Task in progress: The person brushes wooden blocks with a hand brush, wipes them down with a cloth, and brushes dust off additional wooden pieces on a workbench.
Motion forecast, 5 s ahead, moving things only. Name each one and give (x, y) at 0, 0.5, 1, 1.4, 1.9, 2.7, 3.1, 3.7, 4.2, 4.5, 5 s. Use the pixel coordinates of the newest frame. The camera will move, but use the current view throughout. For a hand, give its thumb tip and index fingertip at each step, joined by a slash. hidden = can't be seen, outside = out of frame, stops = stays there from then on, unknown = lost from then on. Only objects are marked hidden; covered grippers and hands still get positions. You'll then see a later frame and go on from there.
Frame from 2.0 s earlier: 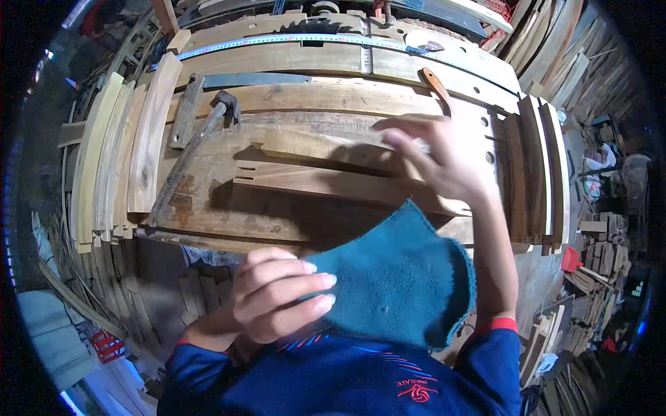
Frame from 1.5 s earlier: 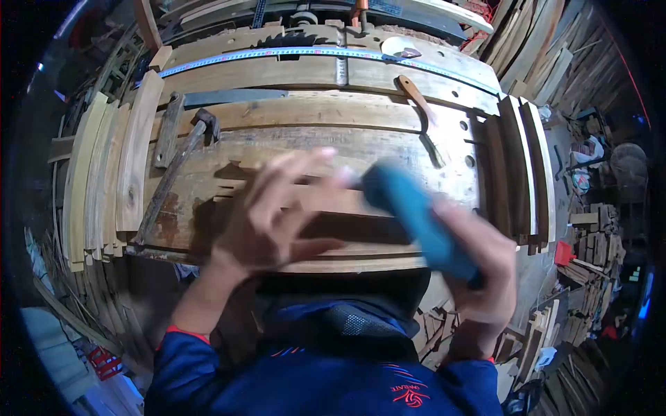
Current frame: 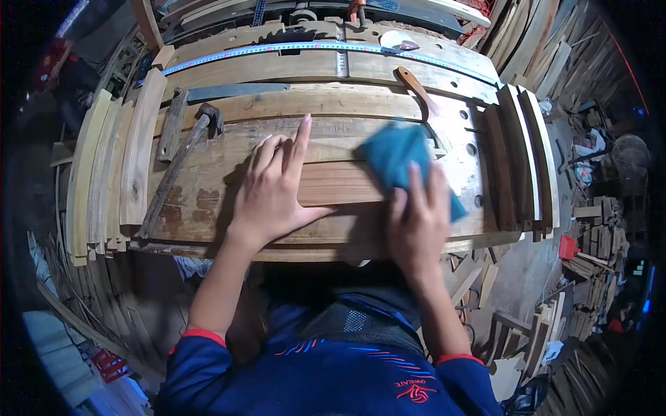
teal cloth: (408, 168) (323, 166) (299, 181) (286, 179) (315, 178) (293, 174) (335, 141) (391, 143) (418, 156) (408, 161) (471, 171)
reddish-brown wooden block: (349, 184) (348, 181) (338, 182) (343, 178) (339, 181) (342, 180) (343, 179) (346, 196) (338, 200) (325, 204) (324, 191)
pale yellow wooden block: (346, 150) (346, 150) (346, 150) (346, 150) (346, 150) (346, 150) (355, 148) (356, 160) (350, 165) (330, 172) (336, 159)
left hand: (323, 205)/(307, 115) (368, 192)/(343, 135) (329, 183)/(296, 131) (311, 181)/(280, 130) (347, 181)/(324, 128) (298, 145)/(281, 126) (345, 113)/(333, 89) (387, 171)/(394, 128) (335, 225)/(328, 145) (325, 226)/(322, 154) (312, 212)/(315, 141)
right hand: (398, 192)/(416, 163) (335, 217)/(326, 168) (382, 158)/(393, 131) (393, 154)/(397, 131) (393, 150)/(396, 132) (396, 155)/(399, 134) (399, 159)/(401, 136) (387, 171)/(397, 130) (405, 190)/(426, 150) (417, 191)/(427, 158) (442, 107)/(448, 93)

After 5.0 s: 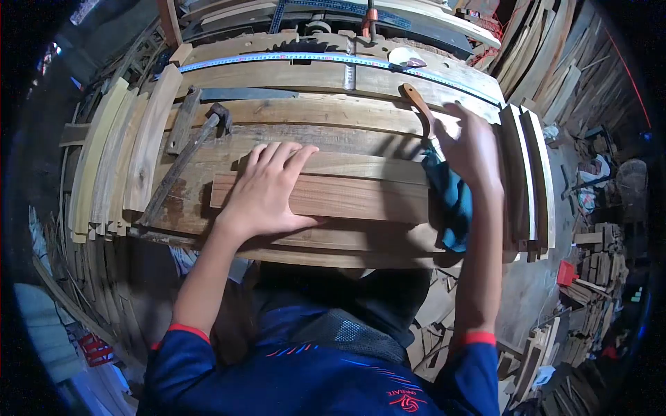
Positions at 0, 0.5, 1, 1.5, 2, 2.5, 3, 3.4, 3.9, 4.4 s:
wooden-handled brush: (429, 121) (461, 114) (415, 106) (461, 101) (441, 95) (428, 97) (403, 96) (433, 105) (416, 97) (322, 82)
reddish-brown wooden block: (321, 197) (319, 188) (339, 162) (331, 146) (342, 129) (338, 129) (337, 130) (336, 129) (337, 129) (343, 130)
pale yellow wooden block: (333, 165) (336, 157) (351, 133) (345, 119) (353, 104) stops
left hand: (308, 216)/(316, 148) (310, 210)/(312, 141) (320, 177)/(333, 119) (322, 165)/(318, 103) (332, 145)/(343, 92) (332, 128)/(339, 89) (330, 143)/(339, 89) (333, 140)/(341, 88) (337, 148)/(339, 87) (342, 66)/(350, 58)
right hand: (441, 123)/(449, 110) (452, 112)/(468, 105) (416, 102)/(415, 106) (452, 88)/(458, 88) (426, 87)/(435, 82) (413, 86)/(419, 84) (388, 84)/(403, 85) (432, 78)/(437, 81) (406, 81)/(415, 82) (333, 114)/(341, 91)

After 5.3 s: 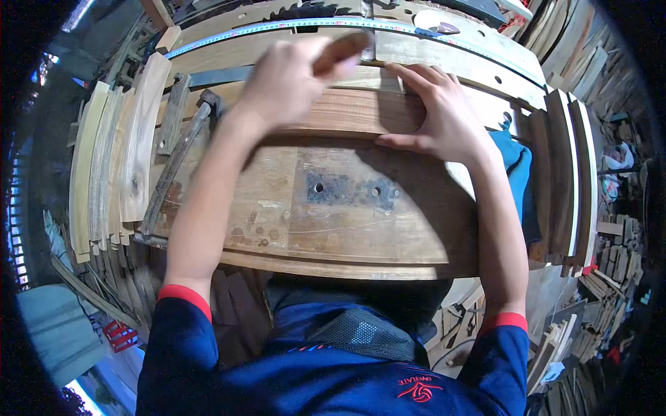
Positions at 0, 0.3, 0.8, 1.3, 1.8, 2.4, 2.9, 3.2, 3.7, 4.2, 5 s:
wooden-handled brush: (317, 68) (337, 65) (328, 56) (342, 65) (346, 81) (354, 78) (393, 80) (481, 90) (451, 81) (471, 94) (501, 95)
left hand: (357, 55)/(329, 69) (357, 50)/(343, 50) (335, 34)/(331, 33) (356, 52)/(354, 42) (374, 80)/(358, 66) (376, 80)/(360, 67) (387, 95)/(393, 58) (363, 76)/(372, 43) (367, 146)/(361, 58) (361, 134)/(362, 57) (357, 129)/(359, 60)
right hand: (386, 138)/(391, 63) (385, 138)/(390, 63) (382, 138)/(391, 62) (384, 139)/(400, 67) (385, 137)/(399, 61) (384, 139)/(398, 61) (391, 95)/(405, 53) (503, 57)/(498, 36) (443, 58)/(457, 59) (469, 59)/(470, 67) (501, 50)/(504, 69)

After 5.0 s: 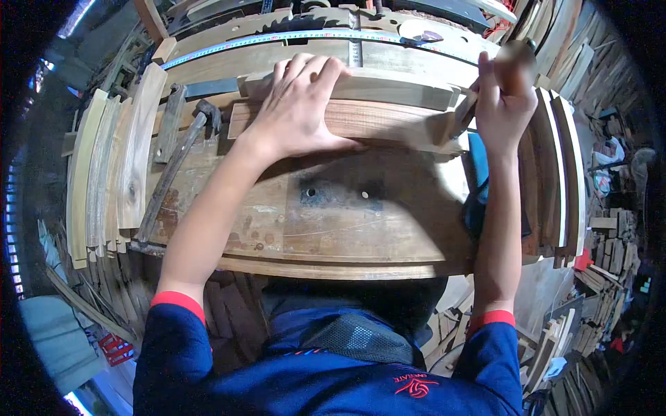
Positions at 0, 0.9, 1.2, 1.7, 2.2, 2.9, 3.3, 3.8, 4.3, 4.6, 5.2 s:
wooden-handled brush: (481, 96) (482, 91) (465, 102) (455, 111) (465, 101) (373, 114) (370, 124) (378, 130) (349, 126) (307, 114) (333, 103)
reddish-brown wooden block: (349, 121) (348, 122) (353, 151) (354, 155) (359, 156) (373, 156) (373, 156) (373, 156) (373, 156) (384, 152) (389, 154)
pale yellow wooden block: (352, 87) (353, 89) (352, 109) (352, 116) (361, 120) (393, 124) stops
left hand: (346, 136)/(347, 70) (344, 135)/(378, 81) (348, 171)/(395, 101) (363, 180)/(384, 99) (366, 186)/(388, 95) (385, 129)/(383, 90) (375, 130)/(364, 118) (375, 138)/(367, 113) (333, 113)/(331, 102) (329, 84)/(317, 99) (338, 53)/(348, 74)
right hand: (478, 54)/(483, 71) (481, 53)/(482, 68) (465, 58)/(462, 80) (454, 60)/(453, 86) (461, 59)/(456, 66) (399, 133)/(419, 78) (603, 277)/(640, 144) unknown

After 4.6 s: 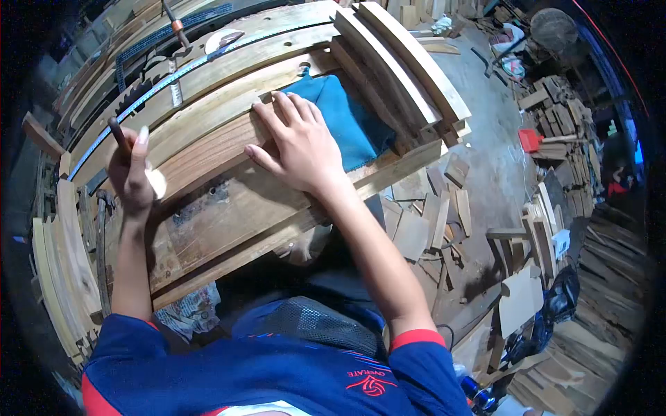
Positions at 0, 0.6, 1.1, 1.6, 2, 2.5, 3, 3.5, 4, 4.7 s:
wooden-handled brush: (137, 161) (145, 145) (175, 157) (190, 157) (203, 145) (225, 152) (241, 148) (256, 140) (241, 114) (178, 163)
left hand: (138, 134)/(141, 148) (128, 114)/(147, 120) (165, 132)/(177, 133) (205, 133)/(209, 134) (214, 124)/(223, 132) (240, 133)/(243, 136) (254, 147)/(240, 141) (225, 183)/(197, 116) (209, 177)/(192, 130) (202, 180)/(178, 135)
right hand: (249, 148)/(261, 100) (253, 158)/(258, 102) (254, 159)/(259, 104) (255, 157)/(260, 102) (255, 159)/(262, 102) (255, 157)/(259, 101) (252, 181)/(246, 117) (253, 127)/(263, 103) (221, 129)/(228, 115) (174, 165)/(178, 143)

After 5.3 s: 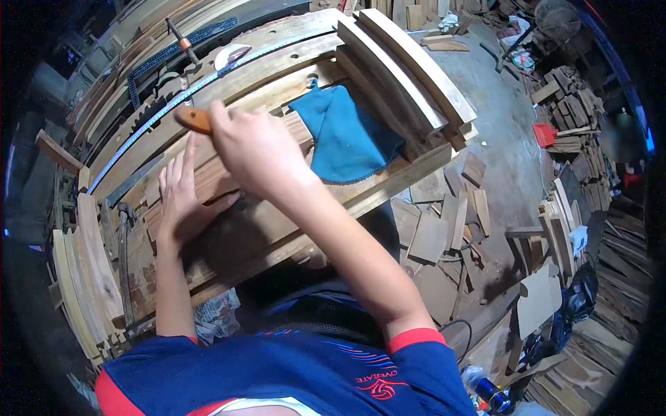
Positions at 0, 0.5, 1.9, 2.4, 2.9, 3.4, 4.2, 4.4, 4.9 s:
wooden-handled brush: (227, 133) (172, 181) (171, 169) (175, 171) (174, 168) (175, 173) (226, 150) (176, 168) (187, 144)
left hand: (234, 197)/(192, 143) (201, 186)/(186, 167) (180, 168)/(181, 167) (183, 172)/(185, 174) (183, 174)/(177, 176) (184, 175)/(178, 176) (237, 159)/(231, 145) (183, 171)/(174, 167) (198, 148)/(195, 144)
right hand: (221, 135)/(229, 123) (175, 193)/(167, 169) (232, 156)/(233, 126) (239, 149)/(233, 127) (242, 148)/(236, 125) stops

